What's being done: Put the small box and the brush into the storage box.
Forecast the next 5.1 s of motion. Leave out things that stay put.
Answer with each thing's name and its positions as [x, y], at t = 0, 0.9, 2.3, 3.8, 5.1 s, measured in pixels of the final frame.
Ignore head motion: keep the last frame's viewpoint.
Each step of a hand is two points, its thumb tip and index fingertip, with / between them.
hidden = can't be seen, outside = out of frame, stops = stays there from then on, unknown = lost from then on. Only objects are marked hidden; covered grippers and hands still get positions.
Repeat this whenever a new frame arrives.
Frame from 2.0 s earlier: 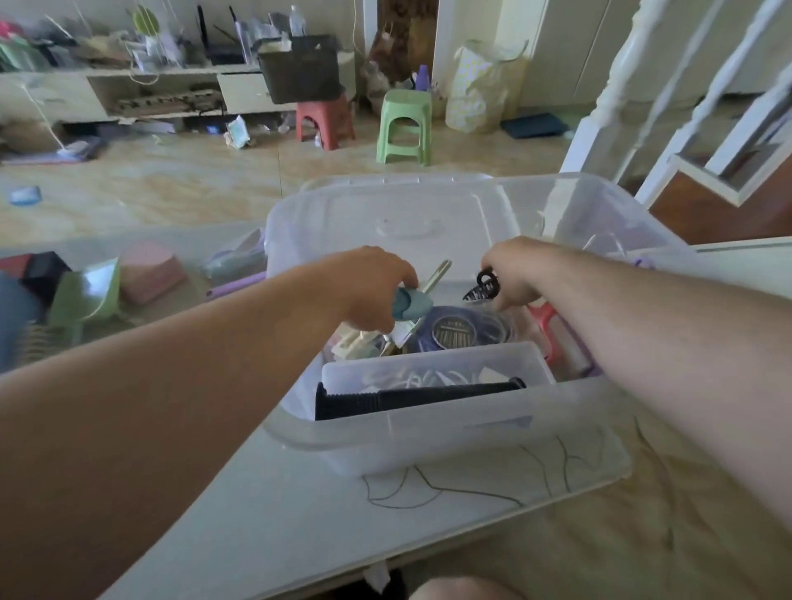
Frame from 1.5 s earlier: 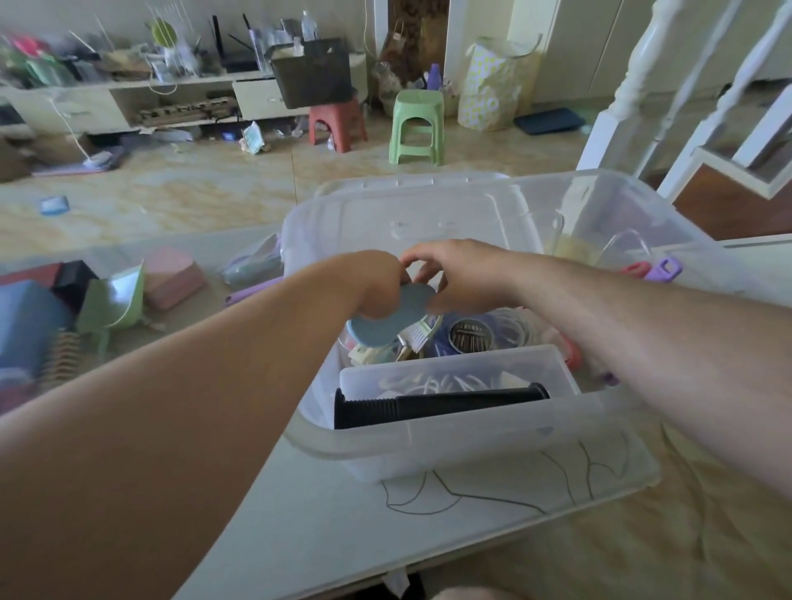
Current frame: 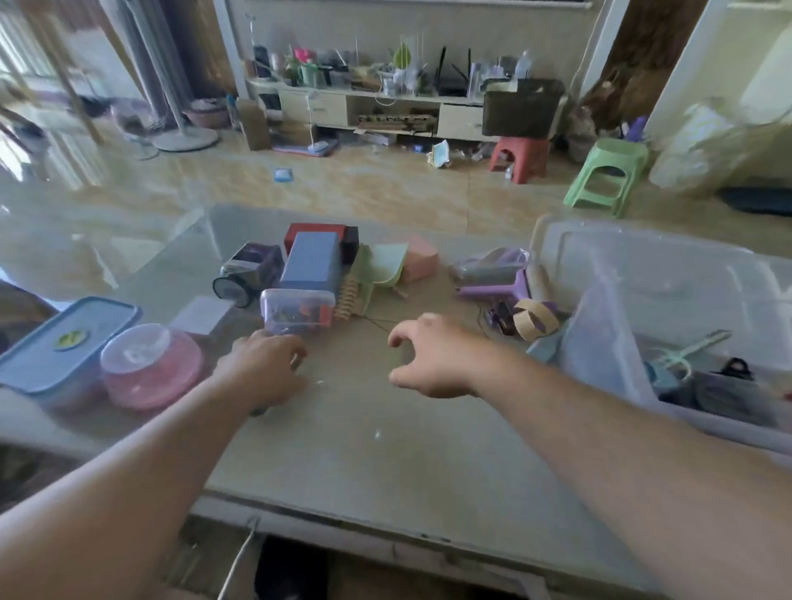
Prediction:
dark green slotted soap dish: [275, 384] [337, 380] [298, 382] [319, 381] [701, 327]
translucent grey round lid: hidden [397, 376] [418, 408] [394, 414] [771, 400]
left hand: [319, 377]/[306, 365] [331, 419]/[345, 339] [398, 431]/[405, 374] [322, 416]/[312, 348] [672, 357]/[654, 314]
right hand: [392, 371]/[388, 338] [396, 396]/[410, 350] [417, 430]/[419, 393] [384, 443]/[407, 399] outside

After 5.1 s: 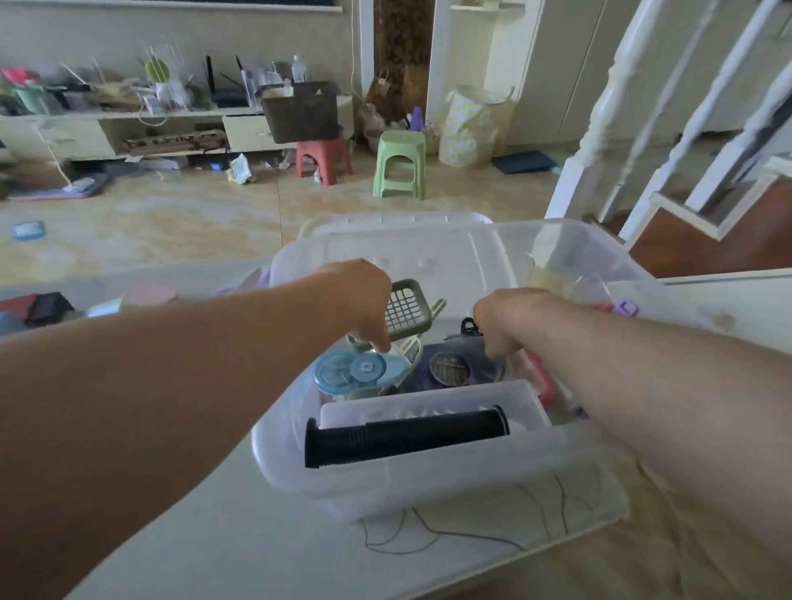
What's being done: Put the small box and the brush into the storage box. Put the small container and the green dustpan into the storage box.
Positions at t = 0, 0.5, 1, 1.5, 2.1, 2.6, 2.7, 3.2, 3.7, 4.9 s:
dark green slotted soap dish: [401, 310] [383, 339] [365, 348] [365, 348] [365, 348] [365, 348] [365, 348] [365, 348] [365, 348] hidden
small clear box of clips: outside outside outside outside outside outside outside outside [360, 244] [391, 356]
blue brush with yellow bristles: [287, 378] [287, 378] [287, 378] [211, 412] [95, 463] [149, 481] [139, 485] outside [418, 390] [382, 416]
left hand: [390, 347]/[371, 307] [355, 360]/[350, 333] [5, 384]/[22, 345] [32, 551]/[30, 526] outside outside outside outside [404, 294]/[361, 194] [395, 403]/[387, 332]
right hand: [500, 349]/[501, 338] [490, 345]/[490, 340] [220, 271]/[214, 267] [245, 418]/[265, 386] [67, 510]/[64, 493] [160, 463]/[147, 467] [150, 468]/[147, 462] outside [451, 401]/[455, 399] [399, 370]/[410, 341]

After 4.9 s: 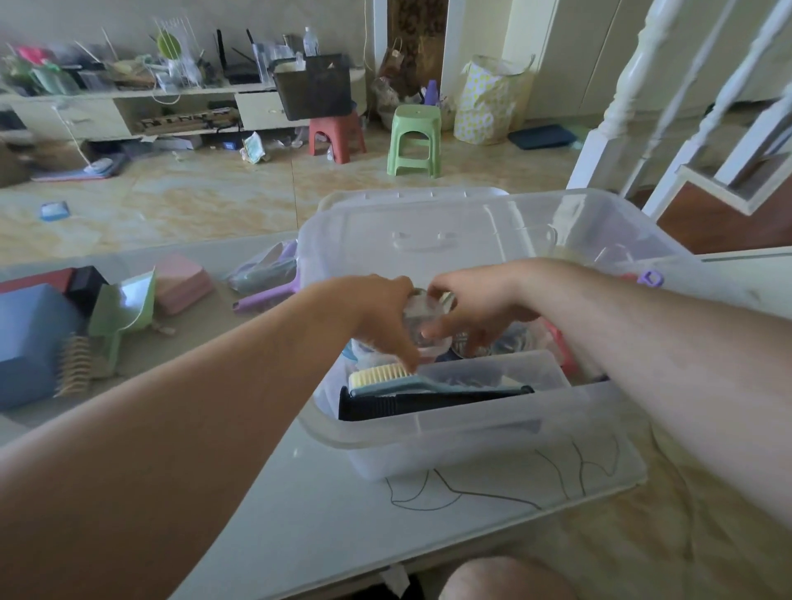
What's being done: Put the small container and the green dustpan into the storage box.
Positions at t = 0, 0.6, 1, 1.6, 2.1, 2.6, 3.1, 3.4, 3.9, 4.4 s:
small clear box of clips: [415, 325] [407, 342] [394, 335] stops
small green dustpan: [121, 307] [121, 307] [121, 307] [121, 307] [91, 253] [495, 229] [457, 315] [472, 325] stops
beige hair claw clip: [74, 364] [74, 364] [74, 364] [74, 364] [20, 332] [358, 249] [424, 266] [442, 276] [429, 272] [419, 278]
left hand: [419, 370]/[409, 303] [431, 345]/[385, 316] [125, 366]/[139, 339] [78, 379]/[68, 332] [26, 370]/[24, 356] [377, 278]/[357, 215] [422, 279]/[420, 260] [446, 293]/[433, 257] [402, 272]/[415, 254] [416, 250]/[421, 202]
right hand: [422, 339]/[432, 312] [406, 326]/[416, 297] [241, 244]/[229, 233] [138, 352]/[121, 300] [110, 272]/[126, 266] [525, 233]/[544, 208] [484, 295]/[471, 280] [476, 289]/[465, 286] [440, 276]/[434, 268] [457, 270]/[436, 240]

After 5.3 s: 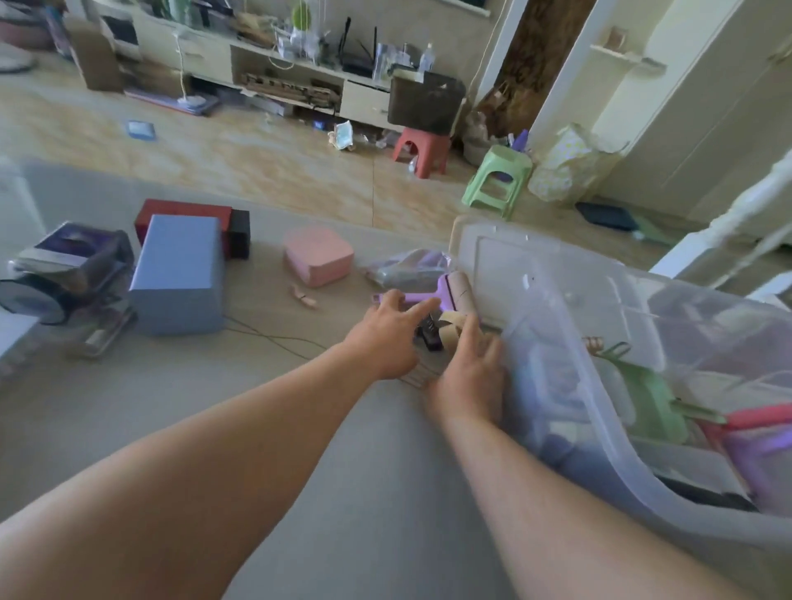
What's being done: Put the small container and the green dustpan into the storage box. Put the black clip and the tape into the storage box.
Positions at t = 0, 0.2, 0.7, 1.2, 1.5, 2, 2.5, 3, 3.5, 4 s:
black clip: [428, 332] [429, 344] [377, 321] [650, 289] [767, 359] [663, 355] [621, 384] [638, 381] hidden hidden
brown tape roll: [453, 329] [449, 333] [425, 322] outside outside [719, 369] [709, 388] [696, 372] [744, 401] hidden
left hand: [406, 353]/[432, 305] [429, 360]/[436, 339] [385, 339]/[382, 323] [662, 326]/[661, 296] outside/[743, 350] [662, 339]/[646, 327] [626, 367]/[621, 356] [654, 377]/[633, 362] [716, 410]/[690, 333] [294, 508]/[301, 431]
right hand: [444, 382]/[465, 321] [446, 359]/[472, 307] [427, 313]/[430, 322] outside/[787, 319] [787, 417]/[770, 418] [699, 360]/[700, 370] [702, 378]/[699, 371] [702, 379]/[692, 372] [716, 356]/[702, 313] [495, 328]/[470, 292]

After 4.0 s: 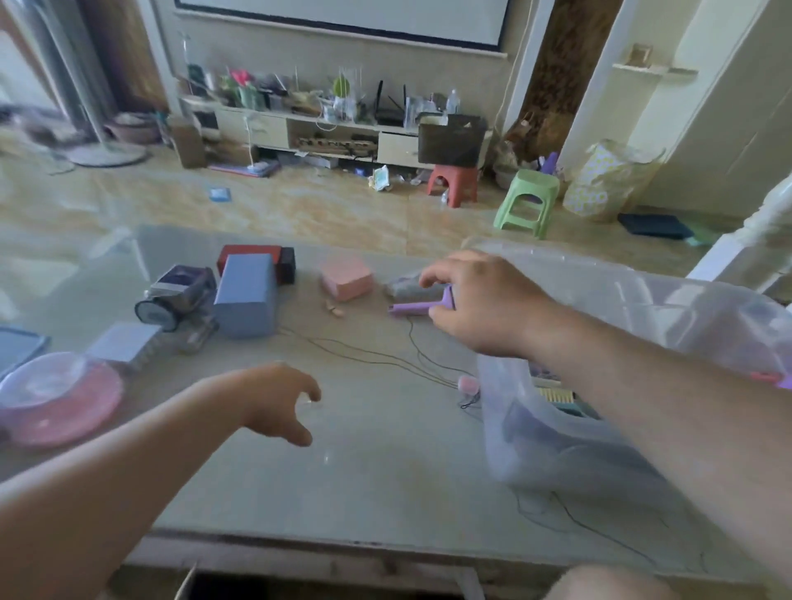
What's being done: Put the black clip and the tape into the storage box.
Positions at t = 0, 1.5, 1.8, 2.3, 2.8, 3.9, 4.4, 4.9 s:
white cotton swab: [304, 400] [313, 410] [318, 398] [310, 361] [346, 330] hidden hidden hidden
black hairpin: [469, 402] [423, 415] [379, 430] [368, 397] [368, 375] hidden hidden [632, 393]
tiny pink cube: [468, 385] hidden [403, 404] hidden hidden hidden hidden [634, 368]
left hand: [312, 439]/[321, 395] [299, 404]/[299, 417] [305, 392]/[304, 404] [304, 362]/[314, 361] [338, 327]/[344, 327] [626, 320]/[627, 326] [627, 383]/[629, 389] [558, 318]/[569, 310]
right hand: [433, 305]/[419, 284] [431, 417]/[432, 419] [385, 414]/[387, 403] [382, 396]/[380, 402] [375, 375]/[375, 379] [668, 358]/[684, 377] [622, 382]/[618, 368] [651, 321]/[630, 299]

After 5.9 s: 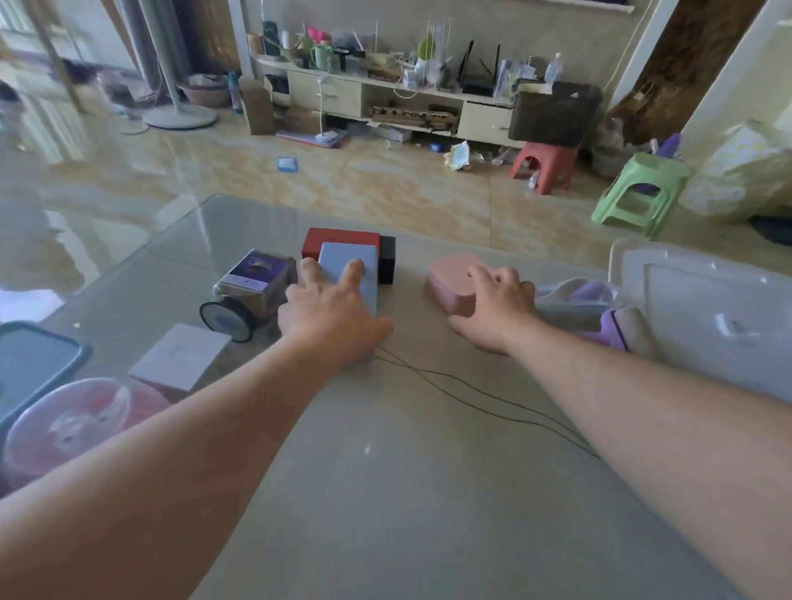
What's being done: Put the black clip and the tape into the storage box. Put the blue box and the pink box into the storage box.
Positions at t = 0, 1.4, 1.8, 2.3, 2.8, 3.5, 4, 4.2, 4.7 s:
blue box: [348, 285] [522, 416] outside outside outside outside outside outside outside
pink box: [457, 283] outside outside outside outside outside outside stops
left hand: [382, 324]/[356, 264] [444, 579]/[544, 307] outside outside outside outside outside outside outside
right hand: [451, 319]/[474, 271] outside outside outside outside outside outside outside outside

